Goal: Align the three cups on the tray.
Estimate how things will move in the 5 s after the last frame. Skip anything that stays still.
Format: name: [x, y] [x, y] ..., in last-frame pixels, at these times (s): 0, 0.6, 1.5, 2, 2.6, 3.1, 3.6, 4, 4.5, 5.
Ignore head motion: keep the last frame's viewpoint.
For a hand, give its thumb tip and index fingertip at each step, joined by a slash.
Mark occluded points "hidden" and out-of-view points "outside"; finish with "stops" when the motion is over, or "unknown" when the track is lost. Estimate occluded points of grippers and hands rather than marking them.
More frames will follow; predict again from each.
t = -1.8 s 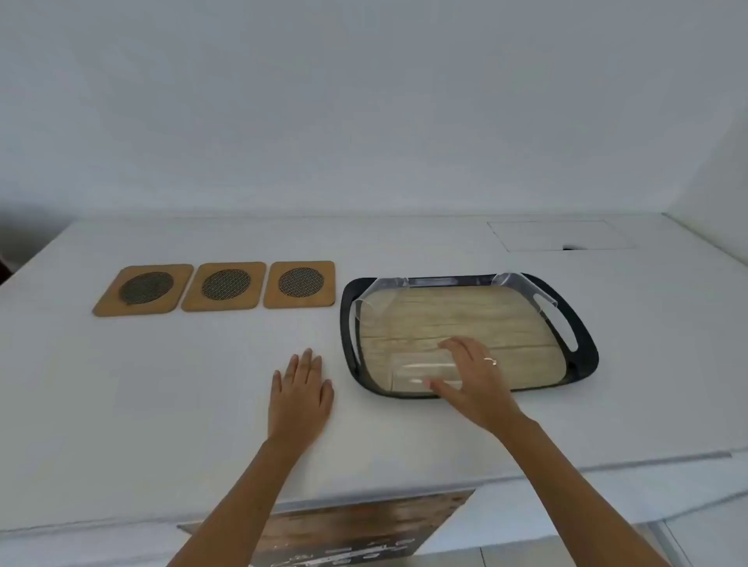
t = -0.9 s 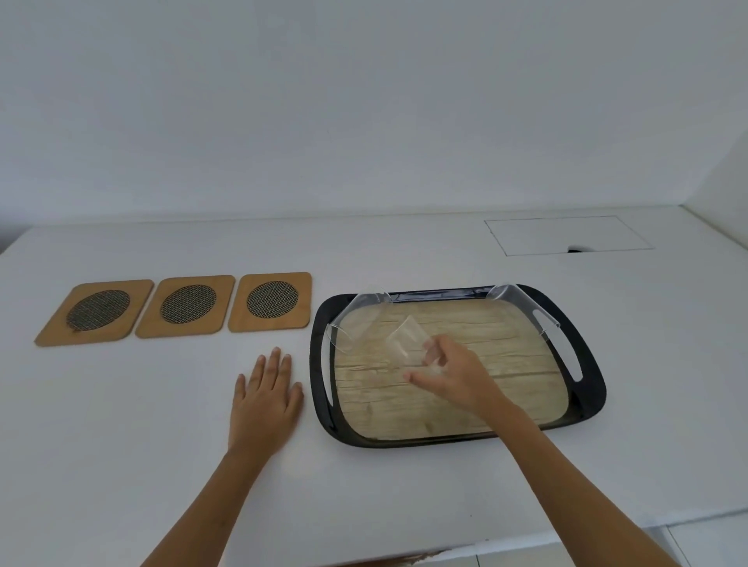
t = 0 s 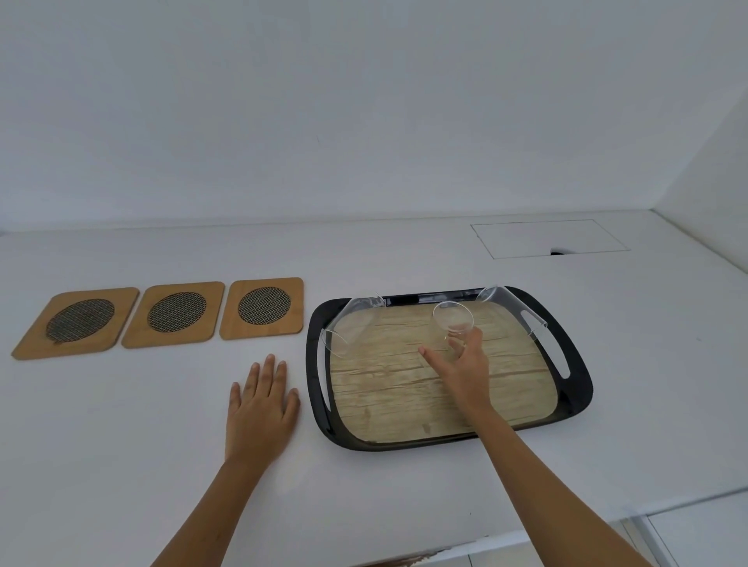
clear glass cup: [511, 307] [511, 307] [517, 309] [519, 316] [516, 324] stops
clear glass cup: [352, 323] [352, 323] [352, 323] [352, 323] [352, 323] [352, 323] [355, 316] [354, 316] [368, 313] [363, 336]
left hand: [292, 390]/[279, 359] [292, 390]/[279, 360] [291, 391]/[280, 363] [291, 391]/[279, 364] [290, 392]/[279, 364] [286, 387]/[277, 363] [357, 312]/[346, 291] [370, 338]/[347, 309] [391, 333]/[355, 305] [390, 365]/[354, 337]
right hand: [420, 346]/[450, 330] [460, 370]/[456, 344] [497, 331]/[530, 322] [495, 329]/[526, 321] [482, 346]/[516, 331] [486, 375]/[505, 366] [472, 417]/[474, 403] [473, 414]/[475, 405] [474, 415]/[476, 405] [469, 425]/[472, 414]

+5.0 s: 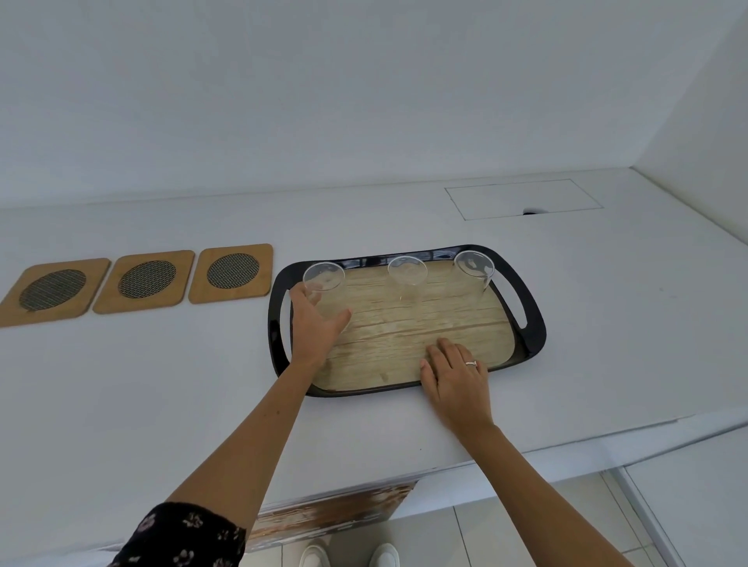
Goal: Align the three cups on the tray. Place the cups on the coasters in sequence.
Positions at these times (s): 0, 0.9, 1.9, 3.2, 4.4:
clear glass cup: [470, 274] [470, 274] [381, 191] [211, 237] [218, 238]
left hand: [352, 313]/[316, 288] [254, 340]/[244, 323] [242, 343]/[224, 319] [120, 338]/[123, 315] [111, 339]/[123, 318]
right hand: [426, 366]/[433, 357] [456, 279]/[498, 257] [354, 193]/[391, 170] [192, 243]/[228, 222] [295, 280]/[327, 252]

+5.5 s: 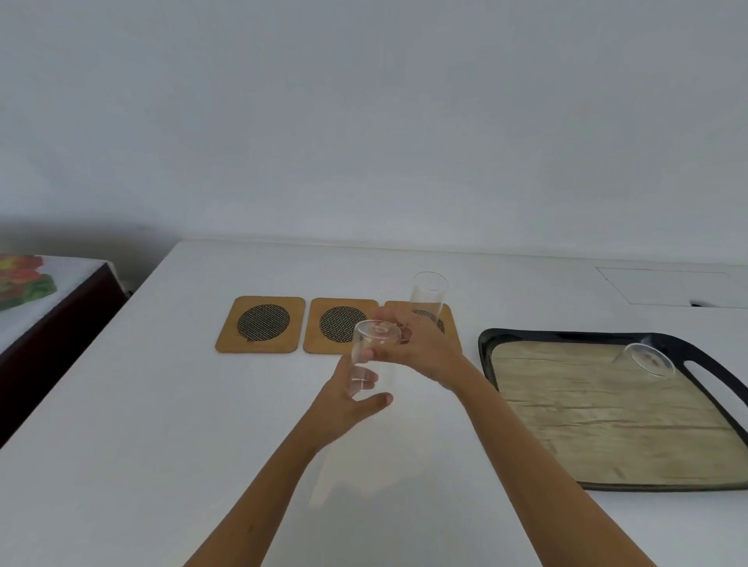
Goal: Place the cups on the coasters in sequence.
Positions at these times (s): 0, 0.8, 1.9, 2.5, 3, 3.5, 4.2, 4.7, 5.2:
clear glass cup: [635, 367] [635, 367] [635, 367] [635, 367] [637, 369] [640, 370] [415, 353] [272, 369] [244, 307]
clear glass cup: [372, 358] [337, 299] stops
left hand: [391, 395]/[370, 357] [361, 320]/[332, 298] [359, 386]/[359, 363] [378, 408]/[363, 374] [382, 412]/[363, 376] [376, 411]/[360, 378] [369, 365]/[366, 349] [290, 372]/[294, 357] [260, 319]/[249, 294]
right hand: [363, 351]/[368, 315] [401, 399]/[407, 386] [399, 393]/[407, 369] [418, 401]/[422, 377] [613, 340]/[619, 333] [618, 368]/[629, 345] [402, 339]/[405, 307] [271, 317]/[269, 310] [312, 385]/[309, 381]

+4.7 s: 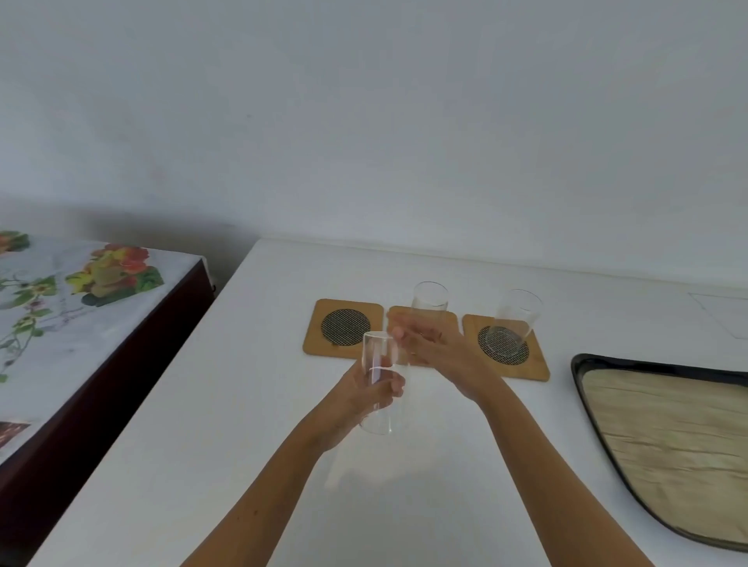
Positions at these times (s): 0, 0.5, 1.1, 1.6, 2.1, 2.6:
clear glass cup: [379, 381] [337, 313] [349, 305] stops
left hand: [403, 388]/[402, 372] [357, 327]/[343, 300] [366, 317]/[345, 292] [347, 322]/[303, 296] [351, 414]/[341, 378] [351, 418]/[336, 382]
right hand: [392, 332]/[382, 323] [399, 396]/[396, 392] [393, 396]/[397, 390] [394, 394]/[399, 390] [413, 409]/[429, 389] [465, 435]/[487, 405]

